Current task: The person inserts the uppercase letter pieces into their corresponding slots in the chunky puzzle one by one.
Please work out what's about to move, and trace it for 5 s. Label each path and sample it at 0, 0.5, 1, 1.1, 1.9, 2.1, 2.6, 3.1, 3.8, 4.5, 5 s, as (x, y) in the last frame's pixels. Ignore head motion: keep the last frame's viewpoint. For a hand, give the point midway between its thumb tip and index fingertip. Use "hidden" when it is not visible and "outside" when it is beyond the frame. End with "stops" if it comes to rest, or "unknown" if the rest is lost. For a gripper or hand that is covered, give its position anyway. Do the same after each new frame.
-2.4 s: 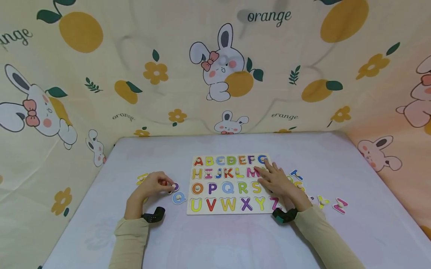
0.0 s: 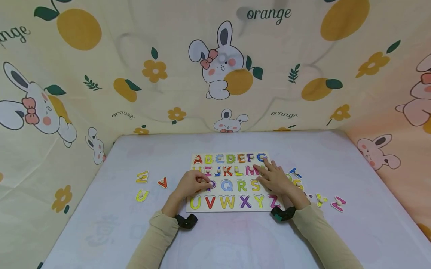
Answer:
light blue letter Q piece: (179, 196) (179, 196) (179, 196) (179, 196) (179, 196) (179, 196) (179, 195) (185, 189) (204, 185) (221, 185) (227, 185)
left hand: (215, 185) (216, 185) (208, 182) (204, 182) (184, 190) (182, 194) (181, 195) (189, 190) (208, 184) (223, 184) (231, 185)

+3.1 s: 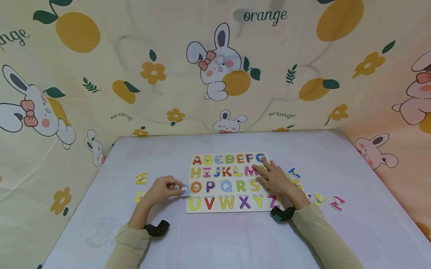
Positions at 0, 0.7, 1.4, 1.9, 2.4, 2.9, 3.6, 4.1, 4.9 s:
light blue letter Q piece: (184, 190) (203, 186) (220, 185) (226, 185) stops
left hand: (188, 190) (207, 184) (222, 184) (230, 186) (230, 186) (225, 183) (217, 176) (216, 177) unknown

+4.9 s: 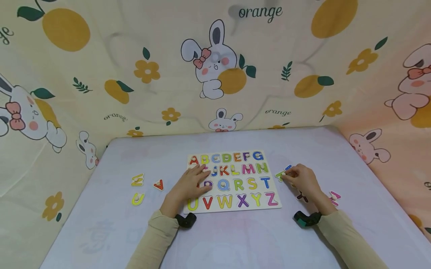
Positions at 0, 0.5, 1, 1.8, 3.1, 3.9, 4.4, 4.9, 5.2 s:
green letter R piece: (281, 176) (277, 176) (265, 176) (244, 181) (238, 184) stops
right hand: (288, 176) (284, 174) (272, 174) (250, 179) (245, 182) (272, 180) (291, 177) (297, 179) (297, 181)

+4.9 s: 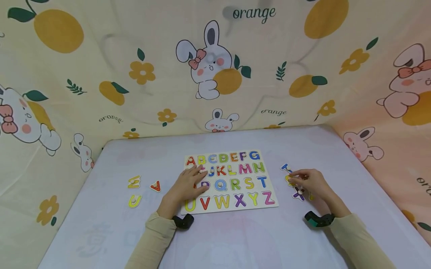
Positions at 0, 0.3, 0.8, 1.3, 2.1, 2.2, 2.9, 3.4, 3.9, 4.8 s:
yellow letter S piece: (290, 181) (289, 181) (289, 180) (279, 177) (259, 179) (257, 179) (250, 182) stops
right hand: (293, 178) (293, 179) (293, 179) (286, 175) (267, 178) (264, 179) (258, 181) (257, 181) (255, 183) (252, 183)

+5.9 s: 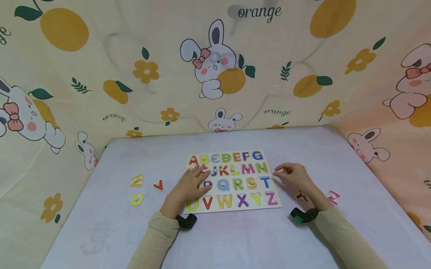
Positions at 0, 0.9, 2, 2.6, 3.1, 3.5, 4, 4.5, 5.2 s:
blue letter T piece: hidden (289, 169) (285, 169) (276, 174) (266, 181) (265, 181) (264, 180) (265, 183) hidden
right hand: (278, 172) (295, 169) (291, 170) (282, 174) (272, 180) (269, 181) (267, 179) (262, 171) (256, 172)

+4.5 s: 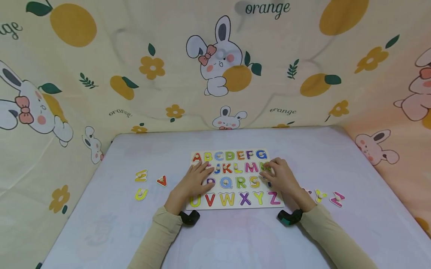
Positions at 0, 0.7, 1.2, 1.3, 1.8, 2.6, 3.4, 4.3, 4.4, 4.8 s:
yellow letter U piece: (141, 194) (141, 194) (141, 194) (141, 194) (141, 194) (142, 194) (164, 193) (194, 199) stops
left hand: (218, 175) (198, 177) (171, 176) (167, 177) (149, 187) (145, 194) (167, 193) (195, 197) (196, 198) (199, 198)

